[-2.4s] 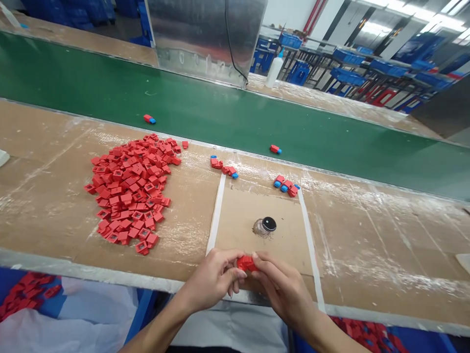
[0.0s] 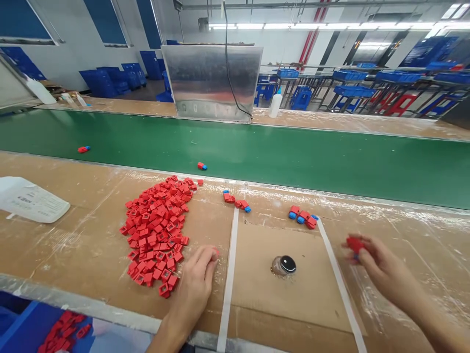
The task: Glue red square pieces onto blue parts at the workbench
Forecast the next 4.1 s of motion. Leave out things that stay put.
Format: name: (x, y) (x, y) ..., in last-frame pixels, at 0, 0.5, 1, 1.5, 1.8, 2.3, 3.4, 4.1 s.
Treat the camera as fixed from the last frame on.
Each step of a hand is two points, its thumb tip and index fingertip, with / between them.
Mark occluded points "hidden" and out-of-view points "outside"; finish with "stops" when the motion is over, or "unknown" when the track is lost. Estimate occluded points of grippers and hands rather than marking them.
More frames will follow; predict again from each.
red square piece: (216, 254) (243, 271) (257, 279) (255, 284) (252, 285) (250, 285) (262, 290) (264, 294)
red and blue toy part: (355, 247) (355, 296) (331, 270) (301, 266) (302, 265) (296, 266) (292, 274) (271, 297)
left hand: (215, 259)/(219, 264) (249, 278)/(249, 264) (258, 287)/(262, 272) (260, 290)/(258, 277) (258, 292)/(255, 279) (256, 293)/(254, 279) (268, 300)/(263, 283) (269, 306)/(267, 285)
right hand: (353, 243)/(346, 235) (357, 296)/(342, 282) (339, 274)/(325, 261) (306, 265)/(296, 256) (307, 265)/(297, 256) (303, 266)/(294, 258) (300, 278)/(290, 264) (281, 301)/(271, 284)

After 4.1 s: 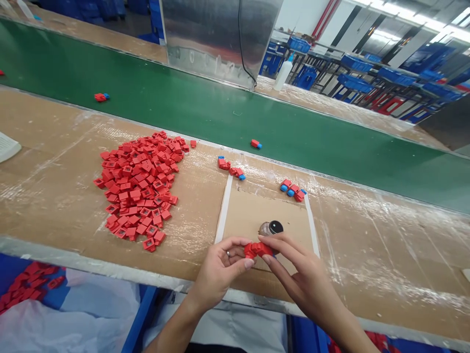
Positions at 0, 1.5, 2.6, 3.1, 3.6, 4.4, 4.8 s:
red and blue toy part: (263, 250) (259, 261) hidden hidden hidden hidden hidden
red square piece: (193, 144) (193, 144) (192, 140) hidden hidden (246, 246) (242, 245)
red and blue toy part: (256, 144) (256, 144) (256, 144) (256, 144) (311, 140) (333, 229) (319, 223)
left hand: (255, 260)/(253, 244) (258, 263)/(261, 260) (215, 138)/(210, 137) unknown
right hand: (267, 256)/(259, 242) (266, 264)/(258, 265) unknown

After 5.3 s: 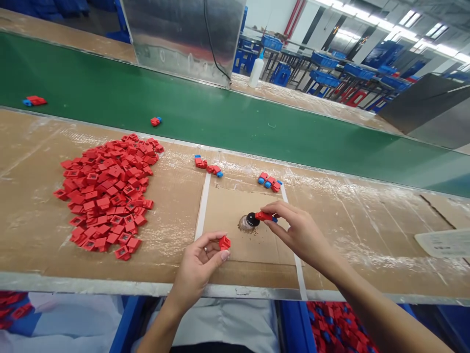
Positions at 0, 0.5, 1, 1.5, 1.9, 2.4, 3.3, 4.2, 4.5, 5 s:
red square piece: (225, 243) (224, 244) (224, 244) (223, 245) (223, 244) (219, 245) (222, 249) (221, 256) (229, 252) (227, 257)
red and blue toy part: (266, 217) (263, 217) (263, 216) (261, 217) (262, 217) (261, 214) (237, 245) (233, 252) (242, 249) (235, 259)
left hand: (229, 250)/(226, 235) (230, 251)/(227, 236) (229, 251)/(227, 236) (229, 253)/(227, 237) (228, 252)/(226, 237) (223, 252)/(222, 237) (229, 257)/(229, 242) (231, 261)/(231, 247) (235, 258)/(238, 245) (233, 262)/(241, 267)
right hand: (267, 219)/(262, 214) (265, 219)/(259, 216) (265, 219)/(260, 214) (263, 219)/(259, 216) (263, 220)/(258, 217) (263, 218)/(257, 213) (240, 250)/(236, 241) (239, 257)/(231, 257) (246, 254)/(239, 247) (241, 264)/(229, 262)

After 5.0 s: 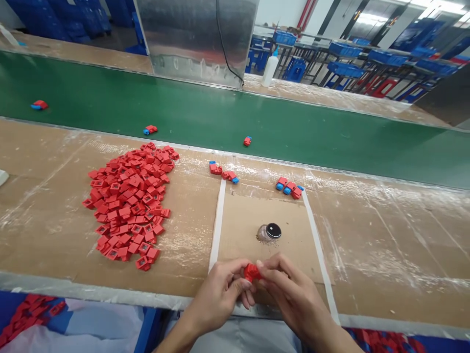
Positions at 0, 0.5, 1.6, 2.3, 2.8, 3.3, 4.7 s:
red and blue toy part: (257, 273) (269, 271) hidden hidden hidden hidden hidden
red square piece: hidden hidden hidden hidden hidden (232, 234) (247, 255)
red and blue toy part: (248, 141) (248, 141) (248, 141) (248, 141) hidden hidden (283, 228)
left hand: (254, 276)/(263, 281) (261, 278)/(264, 262) (237, 240)/(237, 222) (197, 134)/(191, 129) unknown
right hand: (264, 279)/(251, 276) (272, 277)/(267, 256) unknown

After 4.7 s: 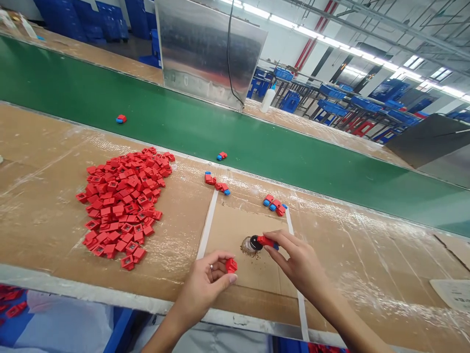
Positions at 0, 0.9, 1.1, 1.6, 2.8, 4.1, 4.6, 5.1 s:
red and blue toy part: (267, 242) (271, 242) (256, 262) (240, 273) (244, 274) hidden hidden hidden
red square piece: hidden hidden hidden hidden hidden (155, 212) (173, 222) (191, 232)
red and blue toy part: (222, 156) (222, 156) (222, 156) (222, 156) (222, 156) (222, 156) (222, 156) (297, 160)
left hand: (238, 273)/(236, 259) (236, 274)/(234, 259) (238, 278)/(236, 263) (238, 281)/(237, 264) (240, 282)/(245, 275) (155, 213)/(155, 214) unknown
right hand: (268, 245)/(264, 237) (274, 247)/(271, 238) (261, 266)/(258, 255) (246, 278)/(242, 266) (249, 279)/(243, 275) unknown

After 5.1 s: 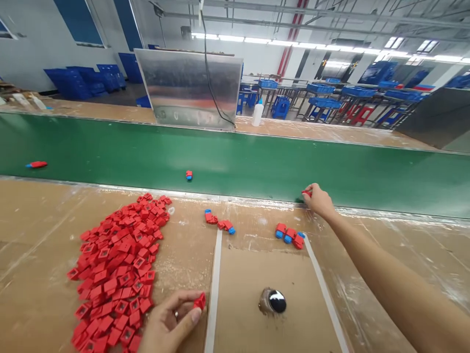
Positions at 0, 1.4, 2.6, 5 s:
red square piece: (200, 302) outside outside hidden
red and blue toy part: (308, 192) (298, 343) outside hidden
left hand: (204, 307)/(203, 298) outside outside/(260, 352) (152, 240)/(149, 240)
right hand: (303, 194)/(305, 190) (300, 312)/(292, 299) outside/(295, 349) unknown

